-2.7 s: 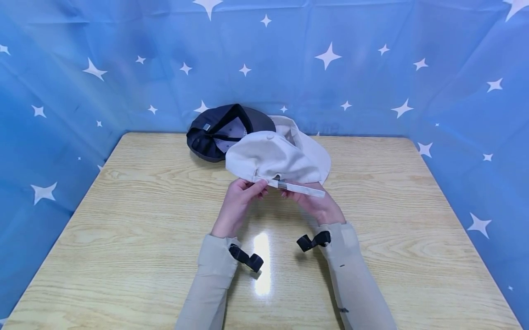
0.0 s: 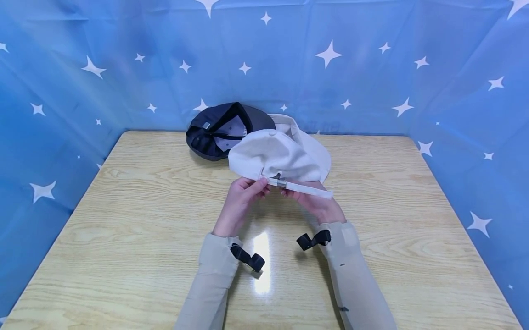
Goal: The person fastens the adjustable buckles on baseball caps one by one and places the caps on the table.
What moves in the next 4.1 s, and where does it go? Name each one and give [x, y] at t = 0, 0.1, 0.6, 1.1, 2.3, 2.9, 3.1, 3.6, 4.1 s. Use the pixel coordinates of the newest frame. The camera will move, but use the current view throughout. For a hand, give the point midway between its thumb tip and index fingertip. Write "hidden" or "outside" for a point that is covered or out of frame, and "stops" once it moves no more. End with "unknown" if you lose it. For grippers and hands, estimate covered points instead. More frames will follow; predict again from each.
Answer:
left hand: [273, 183] [275, 183] [278, 184] [282, 185] [280, 182] [273, 179] [264, 170] [241, 161] [249, 165]
right hand: [293, 182] [291, 182] [285, 181] [283, 187] [278, 185] [279, 186] [287, 179] [312, 155] [321, 156]

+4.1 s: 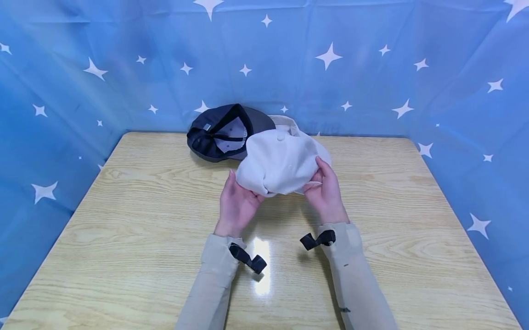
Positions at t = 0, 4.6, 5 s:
light beige baseball cap: [279, 162] [361, 185] [361, 185]
left hand: [250, 167] [332, 185] [289, 176]
right hand: [321, 157] [435, 174] [448, 158]

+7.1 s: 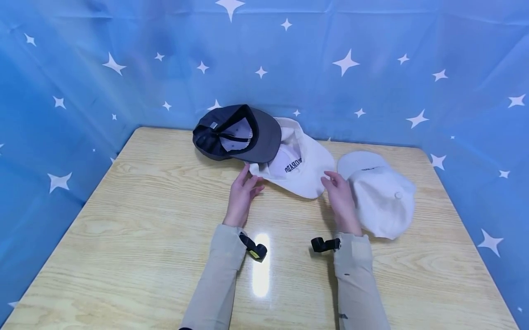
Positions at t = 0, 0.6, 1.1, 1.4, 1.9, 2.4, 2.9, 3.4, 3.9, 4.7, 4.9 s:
white COLORADO baseball cap: [295, 159] [295, 160] [298, 155] [294, 155] [279, 156] [279, 163] [260, 154] [265, 156] [272, 157] [289, 164] [293, 168]
left hand: [258, 170] [264, 172] [271, 175] [276, 182] [271, 175] [262, 178] [241, 166] [242, 168] [248, 164] [266, 166] [270, 166]
right hand: [331, 173] [333, 172] [330, 165] [330, 161] [335, 159] [324, 168] [314, 169] [309, 173] [316, 171] [329, 174] [331, 174]

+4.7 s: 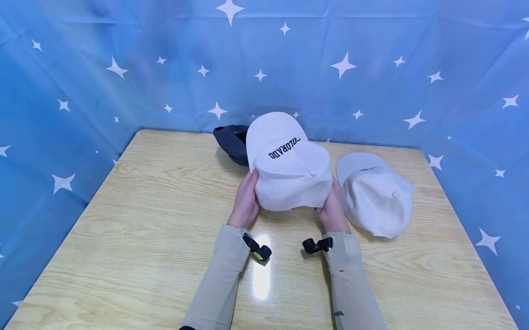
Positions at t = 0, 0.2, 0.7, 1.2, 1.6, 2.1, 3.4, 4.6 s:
white COLORADO baseball cap: [288, 165] [292, 169] [290, 171] [281, 169] [277, 169] [270, 169] [275, 162] [264, 158]
left hand: [265, 166] [269, 166] [263, 165] [252, 163] [246, 163] [240, 162] [303, 219] [279, 189]
right hand: [328, 174] [329, 174] [325, 174] [317, 169] [310, 177] [301, 189] [302, 180] [289, 186]

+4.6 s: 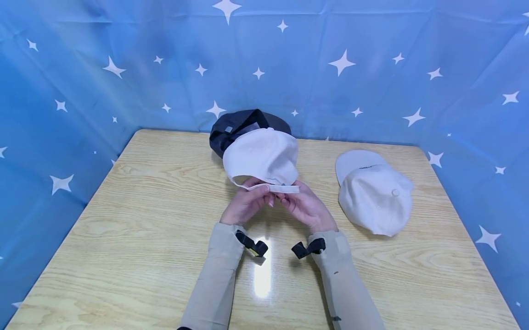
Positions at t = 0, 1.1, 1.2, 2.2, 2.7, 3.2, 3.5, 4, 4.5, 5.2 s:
left hand: [277, 188] [262, 181] [262, 181] [265, 179] [276, 180] stops
right hand: [287, 185] [295, 175] [295, 174] [296, 172] [293, 172] [288, 176] [288, 175] [288, 173] [287, 174] [287, 177]

